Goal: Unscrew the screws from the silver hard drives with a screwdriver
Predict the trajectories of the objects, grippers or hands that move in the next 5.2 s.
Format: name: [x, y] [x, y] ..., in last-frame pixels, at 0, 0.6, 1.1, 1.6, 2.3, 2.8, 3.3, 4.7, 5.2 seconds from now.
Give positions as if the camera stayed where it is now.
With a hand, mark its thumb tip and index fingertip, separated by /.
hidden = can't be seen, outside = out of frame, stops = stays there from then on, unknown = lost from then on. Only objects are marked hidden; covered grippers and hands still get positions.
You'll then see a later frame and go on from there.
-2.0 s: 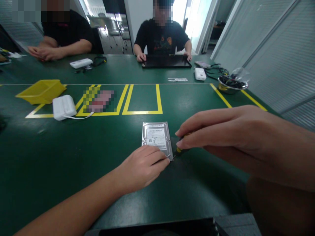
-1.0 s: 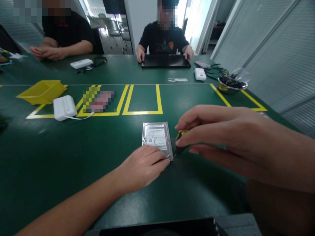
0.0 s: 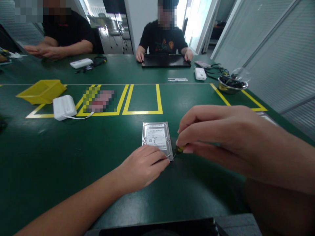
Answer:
right hand: [189, 147]/[182, 151] [197, 143]/[180, 150] [196, 146]/[181, 152] [200, 140]/[182, 152] [202, 140]/[185, 153] [201, 139]/[182, 152] [188, 148]/[194, 145] [206, 140]/[186, 158] [200, 138]/[184, 146]

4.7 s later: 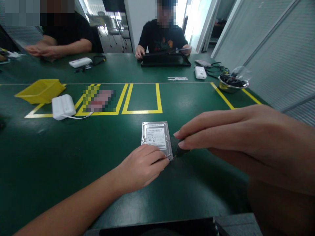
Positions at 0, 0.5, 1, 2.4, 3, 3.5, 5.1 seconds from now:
black and yellow screwdriver: [180, 150] [183, 147] [186, 143] [183, 143] [183, 146] [183, 148] [219, 133]
left hand: [164, 167]/[172, 162] [163, 168]/[171, 162] [165, 168]/[173, 163] [164, 168]/[171, 162] [164, 167]/[171, 162] [163, 167]/[171, 162] [159, 175]/[166, 169]
right hand: [209, 141]/[188, 160] [202, 139]/[186, 147] [183, 141]/[201, 140] [192, 141]/[194, 143] [199, 139]/[180, 145] [200, 141]/[179, 148] [211, 148]/[225, 136]

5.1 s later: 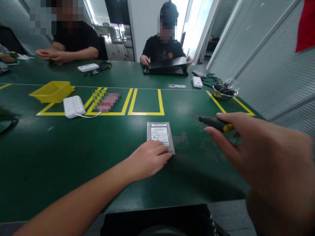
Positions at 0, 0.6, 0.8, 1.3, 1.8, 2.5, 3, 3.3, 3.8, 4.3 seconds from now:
silver hard drive: [160, 138] [160, 138] [161, 137] [163, 137] [167, 136] [161, 137] [128, 146] [83, 157] [30, 157] outside
black and yellow screwdriver: [211, 122] [192, 125] [193, 125] [195, 124] [197, 124] [197, 124] [196, 124] [195, 124] [193, 123] [192, 122]
left hand: [166, 161]/[171, 157] [166, 161]/[171, 156] [167, 160]/[172, 156] [170, 155]/[172, 155] [181, 142]/[171, 113] [173, 138]/[170, 112] [136, 147]/[133, 118] [97, 150]/[91, 120] unknown
right hand: [206, 131]/[215, 125] [192, 131]/[199, 131] [192, 130]/[198, 129] [193, 130]/[197, 124] [196, 130]/[200, 118] [196, 130]/[199, 118] [194, 130]/[198, 118] [192, 131]/[197, 118] [193, 129]/[199, 116] [194, 127]/[201, 114]

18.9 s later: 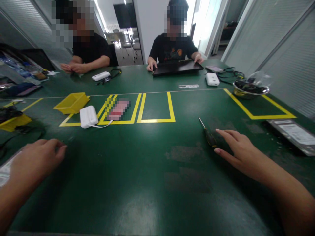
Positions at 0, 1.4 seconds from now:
silver hard drive: [296, 136] [297, 125]
right hand: [216, 149]/[216, 131] [287, 125]/[298, 117]

